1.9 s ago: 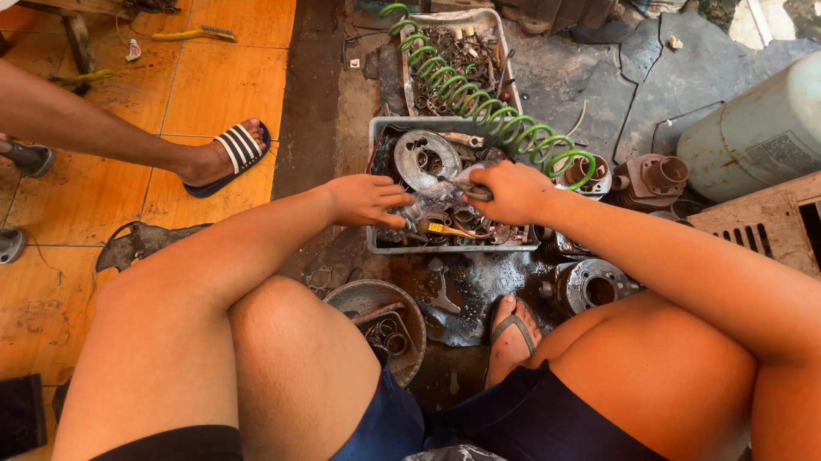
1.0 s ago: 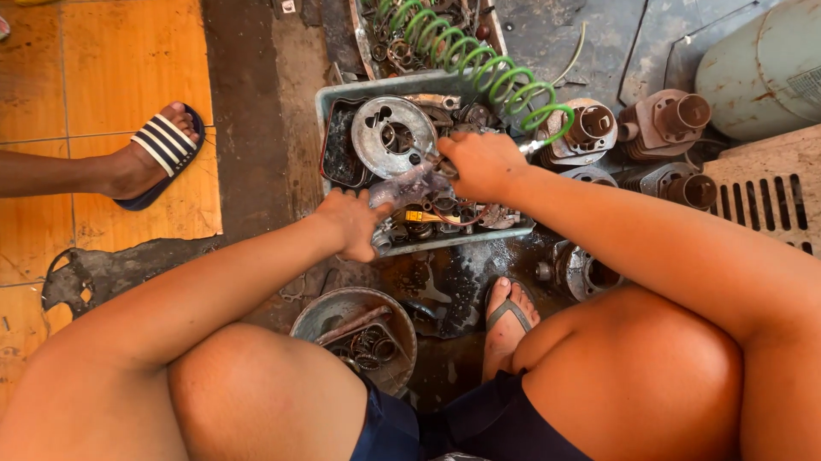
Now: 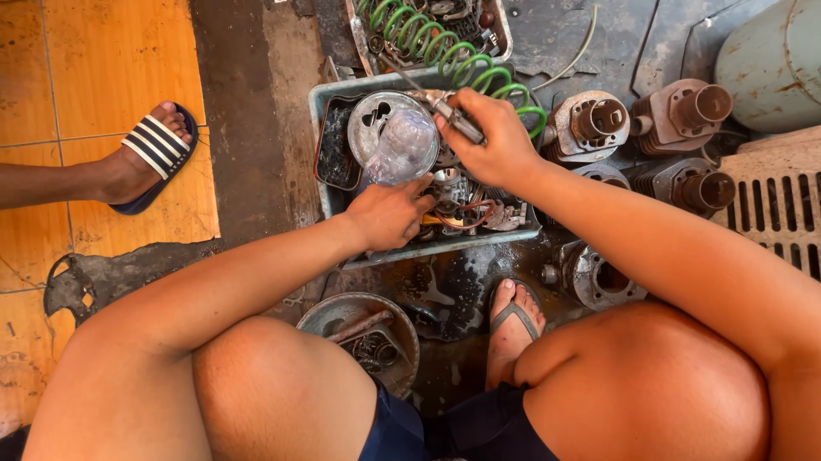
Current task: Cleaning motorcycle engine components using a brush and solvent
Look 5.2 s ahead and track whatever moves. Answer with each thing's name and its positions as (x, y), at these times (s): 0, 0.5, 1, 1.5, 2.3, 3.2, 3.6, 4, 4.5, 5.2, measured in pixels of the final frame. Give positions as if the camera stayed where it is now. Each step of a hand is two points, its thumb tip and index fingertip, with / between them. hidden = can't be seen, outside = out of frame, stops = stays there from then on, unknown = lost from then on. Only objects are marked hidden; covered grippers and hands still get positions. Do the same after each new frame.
metal air blow gun with green coiled hose: (452, 117) (451, 149) (472, 161) (495, 179) (523, 165) stops
clear plastic bottle: (400, 149) (375, 153) (338, 158) stops
curved metal brake shoe: hidden hidden hidden hidden (455, 174) (323, 283) (331, 276) (315, 283) (307, 274) (350, 247)
yellow paintbrush with black tip: (436, 220) (436, 220) (436, 220) (436, 220) (436, 220) (436, 220) (436, 220) (430, 220) (433, 222) (505, 132)
left hand: (414, 224)/(428, 203) (421, 206)/(418, 204) (417, 205)/(418, 207) (413, 205)/(416, 209) (425, 205)/(431, 193) (289, 293)/(288, 285) (284, 269)/(293, 260) (263, 279)/(271, 264) (257, 268)/(265, 255) (338, 270)/(336, 246)
right hand: (440, 124)/(445, 125) (454, 156)/(459, 137) (490, 171)/(493, 154) (520, 195)/(512, 173) (495, 216)/(473, 185) (442, 240)/(439, 225) (444, 251)/(441, 229) (437, 244)/(433, 222) (424, 244)/(430, 222) (514, 218)/(502, 172)

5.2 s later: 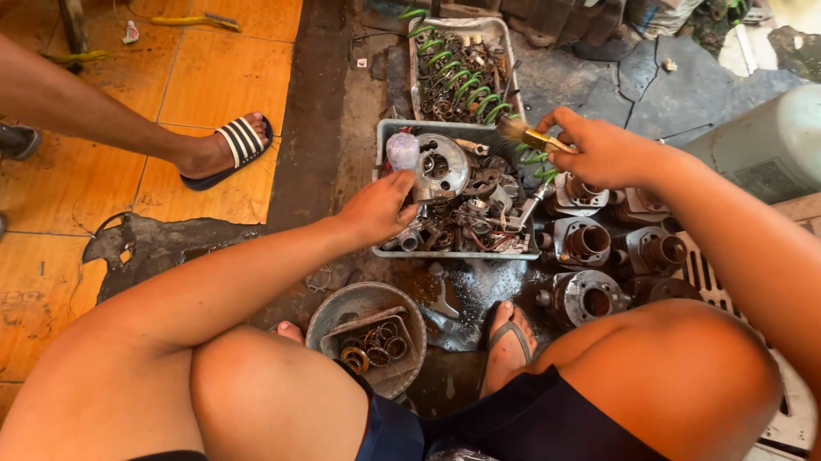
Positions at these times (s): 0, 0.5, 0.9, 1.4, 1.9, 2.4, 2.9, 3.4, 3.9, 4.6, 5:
curved metal brake shoe: (425, 191) (457, 178) (452, 202) (465, 201) (464, 195) stops
yellow paintbrush with black tip: (539, 138) (565, 134) (580, 140) (500, 178) (500, 178) (498, 184) (490, 181) (495, 183) (497, 173) (499, 183) (490, 176)
left hand: (412, 207)/(414, 189) (427, 194)/(428, 188) (429, 184)/(421, 181) (443, 169)/(442, 179) (445, 166)/(443, 181) (450, 171)/(447, 183) (447, 167)/(444, 183) (457, 172)/(449, 183) (454, 161)/(449, 181) stops
right hand: (553, 163)/(545, 139) (585, 155)/(577, 153) (575, 165)/(571, 161) (503, 186)/(495, 191) (503, 182)/(504, 189) (500, 184)/(501, 191) (491, 183)/(477, 188) (504, 184)/(507, 195) (502, 174)/(497, 183) (509, 186)/(501, 190) (491, 179)/(481, 182)

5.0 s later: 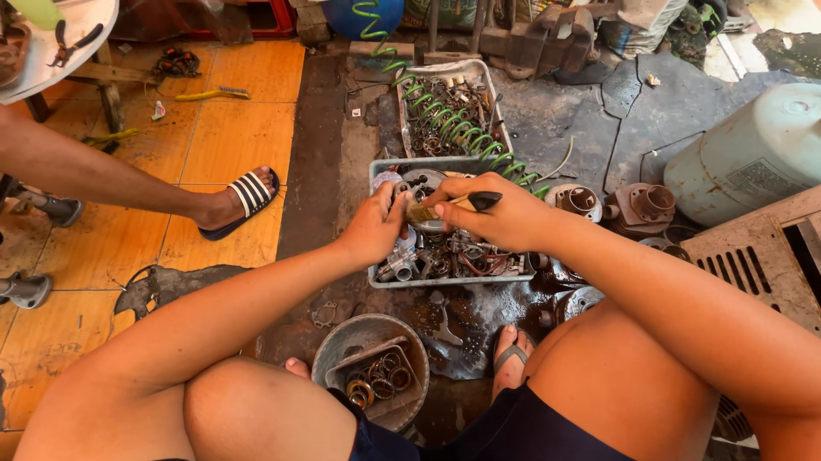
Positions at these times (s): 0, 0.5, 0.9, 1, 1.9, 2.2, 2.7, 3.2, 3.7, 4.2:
curved metal brake shoe: (430, 224) (430, 226) (428, 227) (427, 223) (427, 223) (429, 222) (425, 222) (428, 224) (427, 225) (434, 208)
yellow paintbrush with black tip: (453, 205) (461, 211) (455, 207) (460, 210) (464, 205) (462, 205) (451, 207) (458, 208) (454, 207) (495, 148)
left hand: (409, 195)/(408, 213) (417, 203)/(411, 217) (409, 198)/(410, 216) (412, 196)/(408, 215) (409, 196)/(405, 209) (409, 195)/(406, 207) (410, 195)/(406, 207) (410, 193)/(407, 203) (405, 188)/(402, 198) (404, 179)/(408, 190)
right hand: (434, 208)/(429, 212) (449, 214)/(449, 219) (438, 207)/(431, 215) (457, 215)/(455, 217) (456, 208)/(462, 211) (456, 209)/(453, 214) (434, 206)/(427, 217) (457, 213)/(456, 212) (434, 207)/(426, 215) (473, 165)/(473, 167)

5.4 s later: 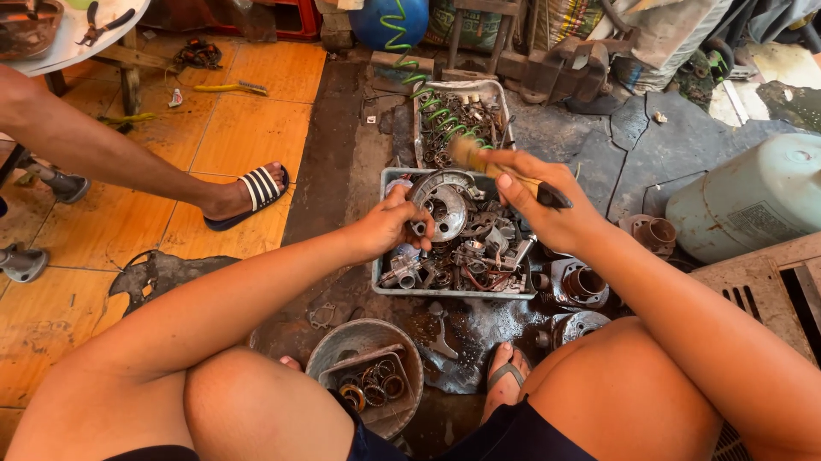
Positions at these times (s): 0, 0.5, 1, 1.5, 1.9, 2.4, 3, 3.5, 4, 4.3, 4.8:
curved metal brake shoe: (428, 183) (431, 177) (429, 180) (432, 172) (427, 176) (429, 176) (429, 174) (430, 170) (435, 174) (424, 176) (427, 164)
yellow paintbrush with black tip: (508, 172) (490, 188) (499, 174) (497, 187) (480, 204) (482, 196) (483, 201) (491, 196) (473, 209) (481, 200) (481, 192)
left hand: (420, 213)/(419, 201) (424, 215)/(426, 197) (422, 225)/(431, 200) (425, 217)/(431, 197) (421, 214)/(430, 197) (421, 213)/(429, 200) (418, 211)/(422, 198) (415, 207)/(421, 191) (418, 202)/(427, 199) (404, 178)/(429, 208) (393, 168)/(424, 196)
right hand: (500, 173)/(480, 161) (475, 184)/(466, 191) (492, 164)/(481, 170) (486, 185)/(473, 188) (460, 201)/(456, 206) (475, 206)/(475, 201) (472, 210)/(478, 209) (483, 206)/(492, 202) (460, 218)/(462, 215) (463, 196)/(456, 204) (465, 185)/(459, 196)

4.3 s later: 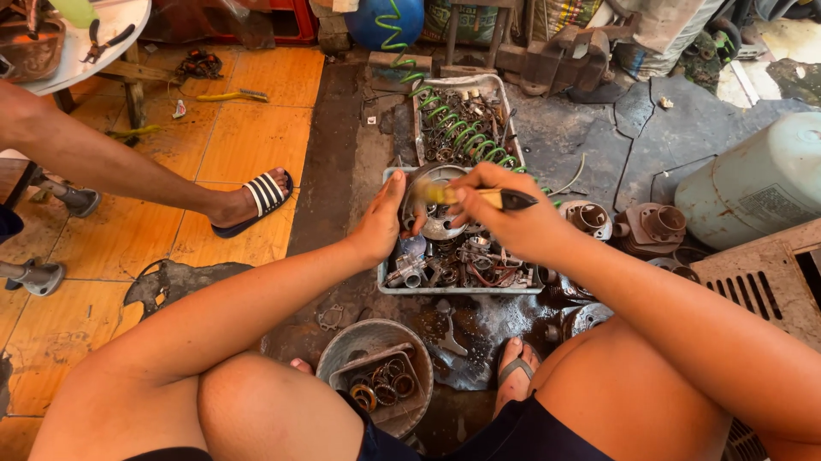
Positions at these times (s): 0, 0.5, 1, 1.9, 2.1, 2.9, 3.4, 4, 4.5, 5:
curved metal brake shoe: (421, 174) (422, 161) (426, 164) (445, 173) (442, 177) (430, 211) (430, 216) (426, 215) (424, 191) (427, 175)
yellow paintbrush with black tip: (476, 196) (476, 188) (476, 194) (500, 182) (513, 170) (505, 184) (488, 201) (489, 198) (516, 178) (528, 161)
left hand: (400, 176)/(427, 206) (389, 167)/(421, 193) (404, 167)/(422, 208) (414, 170)/(424, 211) (428, 189)/(421, 215) (449, 241)/(444, 210) (435, 231)/(440, 204) (439, 238)/(442, 209) (433, 204)/(423, 189) (430, 188)/(420, 176)
right hand: (458, 193)/(452, 201) (460, 182)/(454, 193) (458, 192)/(454, 200) (489, 191)/(487, 192) (506, 172)/(499, 172) (496, 181)/(489, 191) (483, 199)/(478, 208) (479, 196)/(477, 209) (503, 174)/(497, 184) (518, 154)/(508, 159)

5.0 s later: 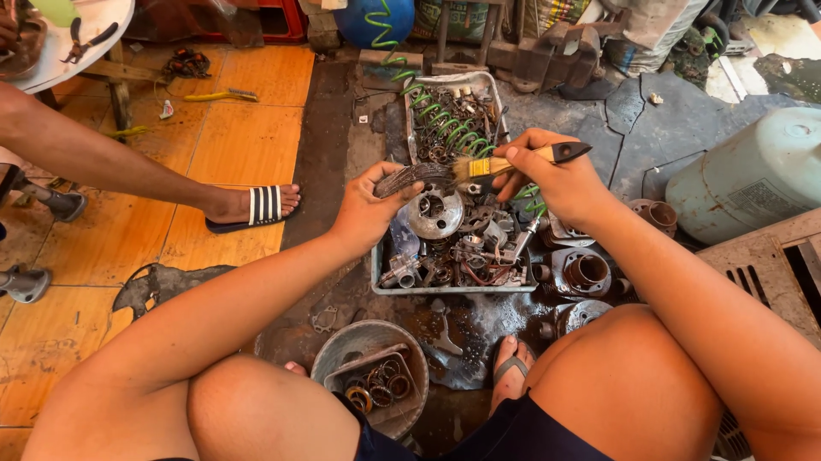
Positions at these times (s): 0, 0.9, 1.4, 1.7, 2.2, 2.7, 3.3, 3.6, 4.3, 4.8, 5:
curved metal brake shoe: (416, 175) (410, 150) (413, 156) (413, 160) (404, 180) (417, 177) (423, 178) (418, 168) stops
yellow paintbrush with black tip: (517, 160) (492, 174) (485, 188) (482, 190) (465, 205) (457, 220) (446, 228) (474, 196) (475, 200) (475, 207) (495, 188)
left hand: (419, 188)/(409, 177) (401, 164)/(400, 160) (402, 170)/(401, 166) (406, 175)/(405, 171) (412, 186)/(411, 184) (395, 167)/(411, 186) (391, 168)/(415, 181) (407, 175)/(409, 176) (400, 167)/(407, 175) stops
right hand: (506, 153)/(496, 158) (476, 181)/(485, 177) (476, 198)/(484, 190) (474, 198)/(481, 193) (457, 211)/(461, 210) (442, 221)/(448, 222) (427, 233)/(431, 234) (464, 197)/(471, 201) (464, 208)/(474, 206) (464, 212)/(469, 210) (486, 193)/(488, 187)

